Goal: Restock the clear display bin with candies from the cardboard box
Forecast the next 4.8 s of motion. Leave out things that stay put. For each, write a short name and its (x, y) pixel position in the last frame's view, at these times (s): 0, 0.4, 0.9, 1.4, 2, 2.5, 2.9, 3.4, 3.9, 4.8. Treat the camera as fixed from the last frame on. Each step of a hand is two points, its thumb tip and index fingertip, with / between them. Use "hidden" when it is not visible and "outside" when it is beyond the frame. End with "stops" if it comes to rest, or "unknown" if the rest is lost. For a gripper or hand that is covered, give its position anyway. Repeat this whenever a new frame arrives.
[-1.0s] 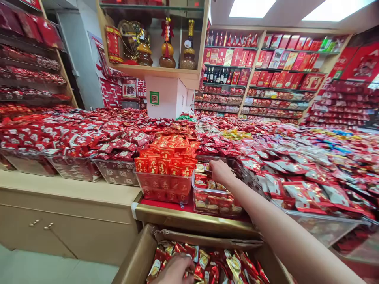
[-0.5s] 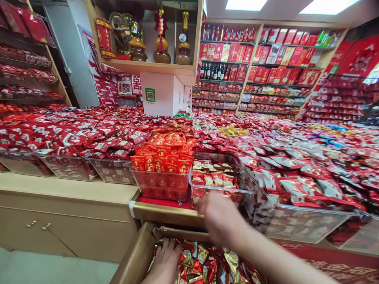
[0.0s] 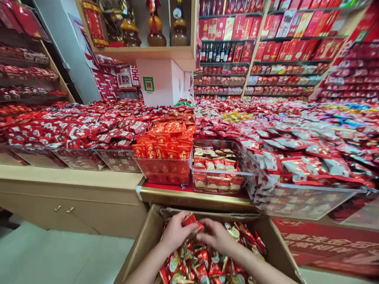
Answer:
red and gold candy packet: (191, 222) (197, 224) (197, 224) (197, 220) (203, 205) (213, 149) hidden hidden hidden hidden
red and gold candy packet: hidden hidden hidden hidden hidden hidden hidden hidden (187, 225) (196, 220)
left hand: (196, 225)/(195, 222) (195, 216)/(197, 223) (194, 215)/(195, 210) (199, 225)/(192, 204) (192, 219)/(197, 217) unknown
right hand: (200, 237)/(197, 230) (203, 227)/(204, 234) (207, 230)/(201, 228) (206, 220)/(206, 224) (214, 209)/(208, 205) (218, 147)/(216, 149) (220, 152)/(218, 152) (194, 235)/(193, 236) (199, 253)/(197, 244) (203, 223)/(201, 228)

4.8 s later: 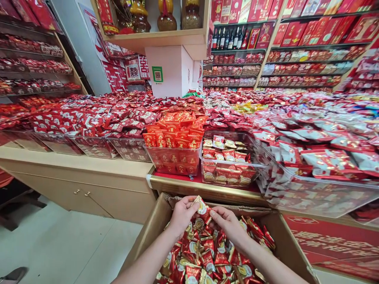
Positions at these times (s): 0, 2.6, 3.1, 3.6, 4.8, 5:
left hand: (200, 203)/(198, 199) (197, 242)/(200, 236) (205, 219)/(201, 212) (202, 210)/(197, 213) (201, 207)/(207, 215) (203, 211)/(202, 201)
right hand: (209, 211)/(207, 215) (200, 179)/(194, 179) (200, 228)/(203, 222) (203, 216)/(205, 218) (209, 219)/(204, 215) (211, 214)/(207, 208)

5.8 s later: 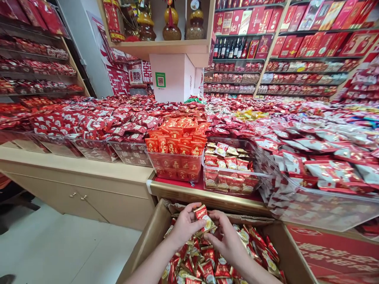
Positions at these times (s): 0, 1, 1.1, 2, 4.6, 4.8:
red and gold candy packet: (204, 218) (204, 221) (202, 222) (222, 137) hidden hidden
left hand: (207, 221)/(202, 204) (207, 223)/(206, 218) (206, 220)/(204, 223) (202, 217)/(207, 224) (196, 237)/(212, 226) (204, 232)/(210, 220)
right hand: (208, 233)/(208, 217) (209, 223)/(209, 228) (209, 223)/(209, 228) (229, 138)/(224, 136) (214, 253)/(208, 235) (211, 228)/(213, 231)

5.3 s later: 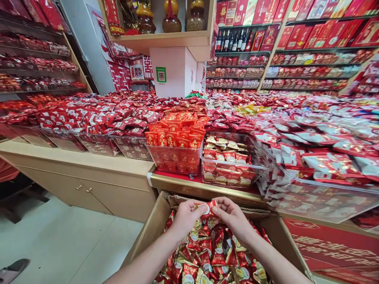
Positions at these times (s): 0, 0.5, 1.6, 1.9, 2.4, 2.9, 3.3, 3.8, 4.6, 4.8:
red and gold candy packet: (207, 210) (195, 214) (164, 208) (199, 213) (207, 203) (209, 207) (212, 201) (207, 205) (226, 134) (226, 132)
left hand: (208, 207)/(207, 207) (200, 211)/(196, 202) (170, 200)/(147, 175) (195, 196)/(183, 176) (209, 203)/(197, 186) (210, 214)/(206, 194) (212, 205)/(204, 187) (208, 207)/(199, 190) (203, 221)/(203, 210) (204, 224)/(204, 213)
right hand: (214, 206)/(214, 208) (209, 226)/(202, 224) unknown

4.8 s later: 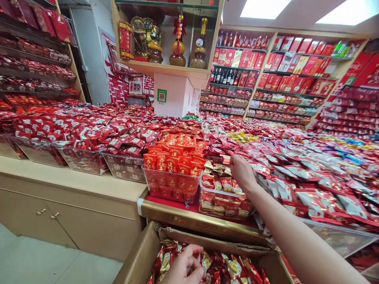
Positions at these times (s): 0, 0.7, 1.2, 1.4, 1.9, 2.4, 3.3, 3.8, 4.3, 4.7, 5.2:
red and gold candy packet: (226, 159) (199, 259) (196, 249) (201, 251) (207, 264) (202, 260) hidden hidden hidden hidden hidden
left hand: (205, 270)/(203, 252) (189, 239)/(200, 250) (200, 254)/(198, 243) (205, 260)/(200, 247) (206, 264)/(202, 246) (192, 243)/(195, 250) outside/(199, 280) outside outside (205, 247)/(205, 249) (200, 247)/(199, 241)
right hand: (235, 164)/(230, 165) (217, 268)/(206, 263) (212, 273)/(204, 270) (213, 260)/(213, 245) (215, 258)/(215, 255) (216, 269)/(206, 269) (232, 172)/(232, 175) (218, 231)/(212, 231) outside (213, 255)/(208, 254) (216, 264)/(209, 255)

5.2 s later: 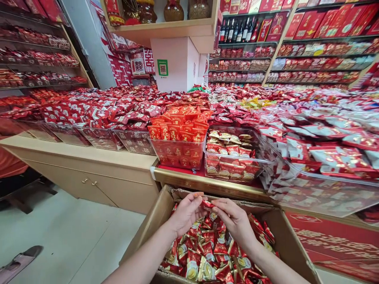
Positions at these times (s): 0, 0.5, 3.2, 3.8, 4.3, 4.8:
left hand: (202, 200)/(202, 196) (206, 206)/(202, 193) (201, 227)/(199, 212) (202, 201)/(200, 204) (199, 198)/(197, 200) (202, 205)/(200, 204)
right hand: (216, 211)/(210, 205) (211, 208)/(213, 207) (200, 228)/(196, 211) (207, 208)/(207, 210) (210, 206)/(208, 208) (208, 205)/(212, 210)

